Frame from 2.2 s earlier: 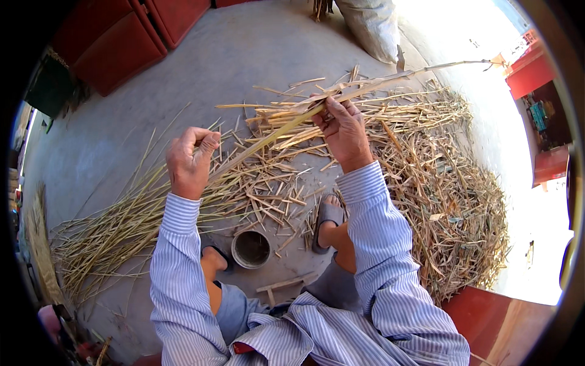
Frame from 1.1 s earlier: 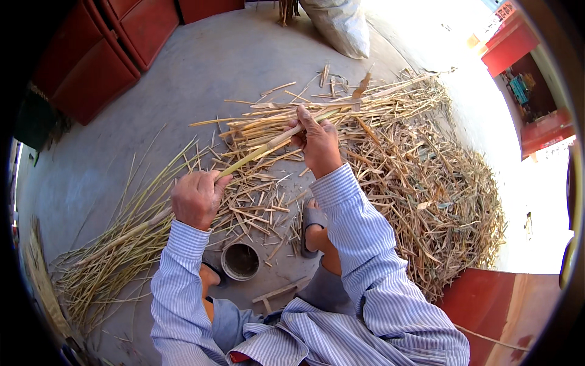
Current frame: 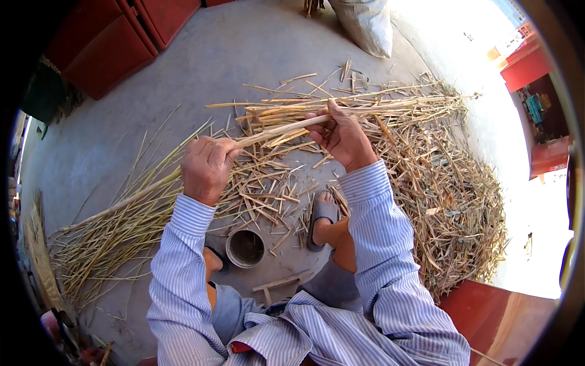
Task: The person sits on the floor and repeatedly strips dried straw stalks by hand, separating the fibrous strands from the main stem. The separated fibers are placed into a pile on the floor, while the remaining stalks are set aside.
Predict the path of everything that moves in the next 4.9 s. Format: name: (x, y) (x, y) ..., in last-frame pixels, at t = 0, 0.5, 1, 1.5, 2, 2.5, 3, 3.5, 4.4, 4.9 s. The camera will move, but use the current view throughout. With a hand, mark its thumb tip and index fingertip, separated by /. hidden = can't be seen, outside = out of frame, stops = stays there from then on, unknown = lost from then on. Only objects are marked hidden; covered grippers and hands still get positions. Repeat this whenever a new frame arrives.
long dried straw stalk: (251, 140) (251, 126) (249, 140) (255, 140) (264, 140) (257, 149) (254, 142) (265, 135) (255, 144) (210, 164)
left hand: (240, 151)/(233, 143) (226, 142)/(215, 134) (236, 150)/(229, 143) (213, 134)/(200, 127) (236, 163)/(229, 155) (189, 138)/(187, 139) (227, 166)/(217, 151) (244, 153)/(230, 144) (239, 163)/(221, 166) (209, 178)/(196, 178)
right hand: (330, 103)/(317, 112) (320, 135)/(323, 136) (324, 103)/(318, 113) (327, 105)/(318, 108) (339, 109)/(330, 104) (331, 111)/(322, 108) (330, 104)/(322, 101) (290, 112)/(282, 112) (301, 102)/(291, 115) (255, 160)/(252, 153)

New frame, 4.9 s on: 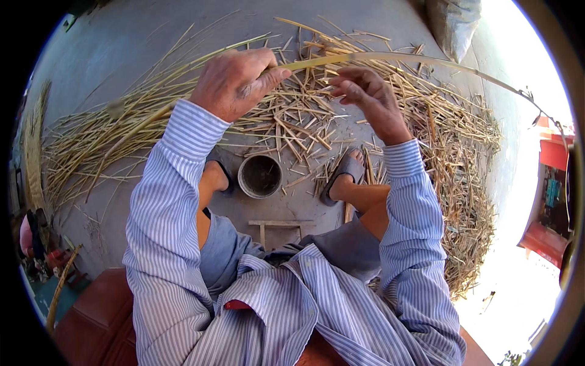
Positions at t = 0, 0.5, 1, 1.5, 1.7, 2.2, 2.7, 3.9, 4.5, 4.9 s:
long dried straw stalk: (297, 65) (211, 122) (220, 105) (321, 63) (333, 60) (346, 64) (359, 87) (329, 63) (334, 62) (348, 71)
left hand: (290, 79)/(269, 74) (288, 106)/(273, 98) (267, 98)/(252, 93) (296, 74)/(274, 75) (308, 75)/(282, 72) (321, 76)/(282, 78) (326, 91)/(290, 110) (304, 47)/(275, 65) (264, 48)/(232, 64) (301, 78)/(282, 80)
right hand: (343, 85)/(335, 78) (257, 174)/(259, 167) (250, 136)/(253, 135) (400, 58)/(395, 48) (412, 52)/(401, 51) (411, 53)/(395, 55) (431, 69)/(421, 65) (419, 58)/(404, 65) (449, 71)/(438, 64) (440, 70)/(433, 60)

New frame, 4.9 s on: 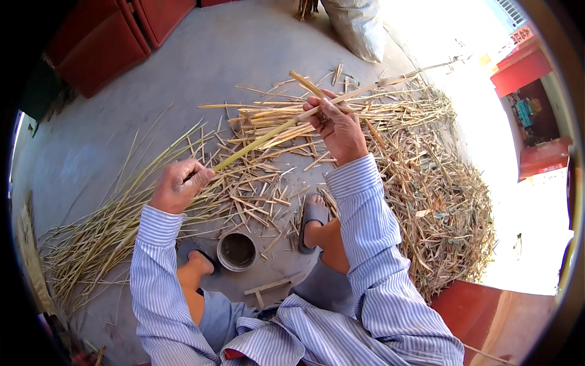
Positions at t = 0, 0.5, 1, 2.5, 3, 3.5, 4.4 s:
long dried straw stalk: (247, 149) (239, 153) (225, 141) (223, 144) (221, 146) (226, 146) (224, 156)
left hand: (213, 174)/(204, 179) (204, 185)/(188, 185) (217, 158)/(201, 163) (175, 178)/(161, 179) (225, 152)/(216, 146) (234, 157)/(224, 141) (222, 147)/(213, 143)
right hand: (327, 98)/(322, 90) (316, 101)/(312, 97) (332, 121)/(360, 108) (332, 101)/(323, 97) (277, 115)/(269, 120) (292, 111)/(287, 122) (319, 111)/(308, 122)

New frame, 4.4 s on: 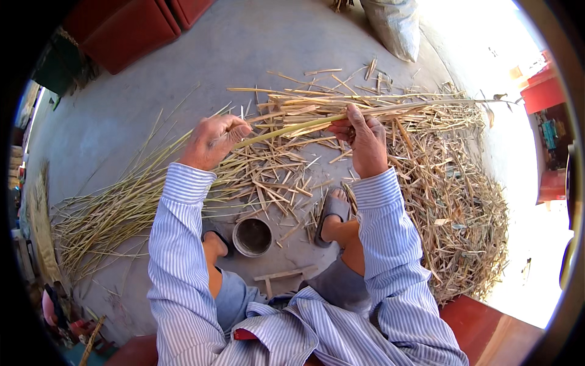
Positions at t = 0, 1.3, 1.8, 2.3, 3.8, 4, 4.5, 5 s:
long dried straw stalk: (251, 141) (274, 134) (230, 107) (239, 136) (241, 145) (240, 145) (243, 143) (243, 148)
left hand: (249, 132)/(240, 127) (268, 139)/(255, 144) (223, 120)/(207, 126) (233, 147)/(215, 144) (221, 161)/(206, 159) (250, 152)/(237, 146) (247, 145)/(234, 152) (264, 147)/(246, 148)
right hand: (354, 105)/(341, 115) (338, 106)/(330, 105) (432, 109)/(420, 103) (398, 93)/(390, 90) (406, 98)/(396, 104) (350, 99)/(341, 106) (364, 98)/(354, 93) (342, 94)/(338, 102)

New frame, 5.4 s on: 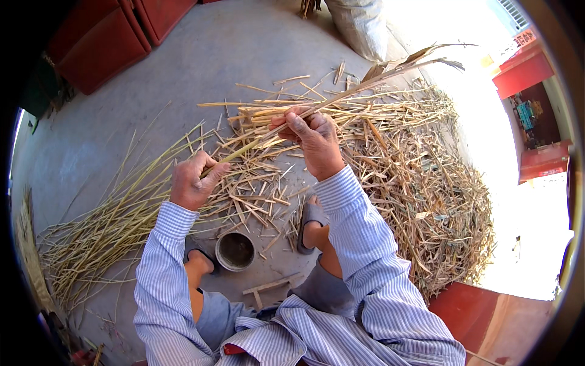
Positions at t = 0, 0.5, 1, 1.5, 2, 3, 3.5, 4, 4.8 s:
long dried straw stalk: (215, 166) (214, 172) (220, 174) (228, 174) (216, 153) (228, 177) (236, 180) (232, 188) (231, 196)
left hand: (229, 166)/(213, 169) (213, 180)/(198, 181) (232, 173)/(223, 180) (240, 174)/(228, 177) (220, 158)/(208, 162) (233, 185)/(218, 184) (239, 183)/(229, 185) (232, 192)/(222, 196) (229, 205)/(218, 206)
right hand: (293, 111)/(286, 113) (380, 99)/(369, 104) (386, 105)/(374, 105) (318, 110)/(315, 115) (297, 140)/(293, 143) (354, 104)/(349, 114) (389, 108)/(380, 113) (383, 108)/(374, 105) (394, 117)/(383, 119)

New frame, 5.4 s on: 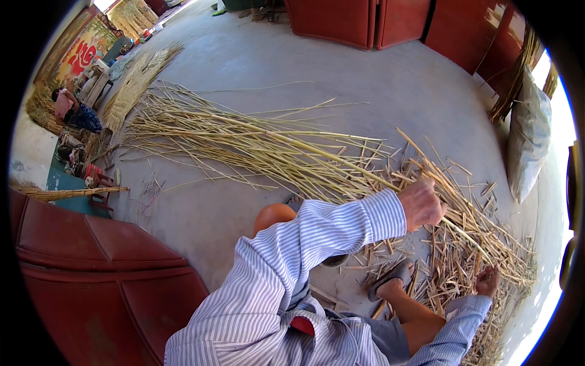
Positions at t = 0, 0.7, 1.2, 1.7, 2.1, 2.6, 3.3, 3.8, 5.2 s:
long dried straw stalk: (366, 172) (325, 88) (240, 127) hidden hidden hidden hidden hidden hidden
long dried straw stalk: hidden hidden hidden hidden hidden (474, 211) (482, 207) (457, 194) (461, 199)
left hand: (425, 214)/(423, 215) (433, 198)/(433, 189) (366, 210)/(365, 204) (362, 211)/(360, 203) (360, 225)/(362, 214) (361, 232)/(363, 223) (435, 194)/(444, 180) (417, 173)/(419, 164) (421, 185)/(413, 177)
right hand: (498, 264)/(494, 267) (491, 256)/(487, 257) (353, 186)/(355, 189) (350, 179)/(348, 183) (410, 215)/(407, 216) (447, 185)/(451, 187) (449, 187)/(449, 185) (482, 201)/(476, 200) (490, 207)/(486, 201)

